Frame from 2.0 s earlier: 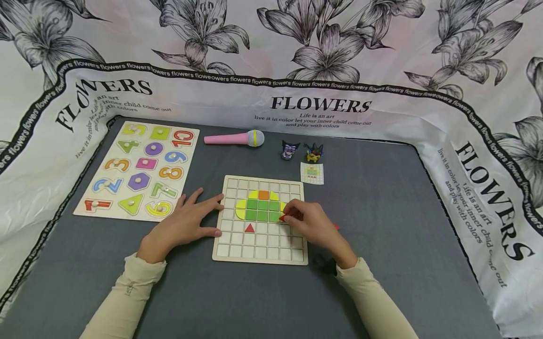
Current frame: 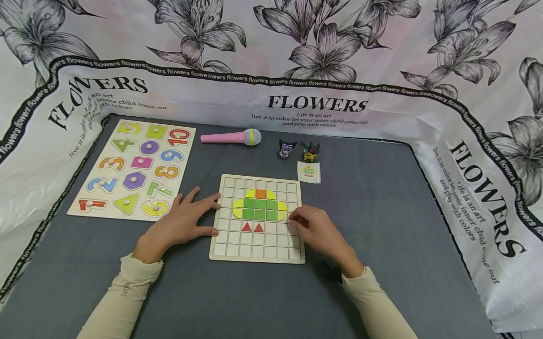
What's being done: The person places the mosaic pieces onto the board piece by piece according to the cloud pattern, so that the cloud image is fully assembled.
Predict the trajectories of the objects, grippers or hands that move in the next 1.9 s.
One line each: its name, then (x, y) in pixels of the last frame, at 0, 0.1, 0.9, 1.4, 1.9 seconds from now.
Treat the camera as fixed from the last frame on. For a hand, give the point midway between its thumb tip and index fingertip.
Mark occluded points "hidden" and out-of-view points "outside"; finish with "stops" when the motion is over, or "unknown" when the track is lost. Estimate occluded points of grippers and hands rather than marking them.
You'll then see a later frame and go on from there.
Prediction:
red triangle mosaic piece: (332, 226) (332, 226) (331, 225) (318, 221) (289, 222)
right hand: (294, 222) (303, 221) (334, 225) (322, 218) (293, 219)

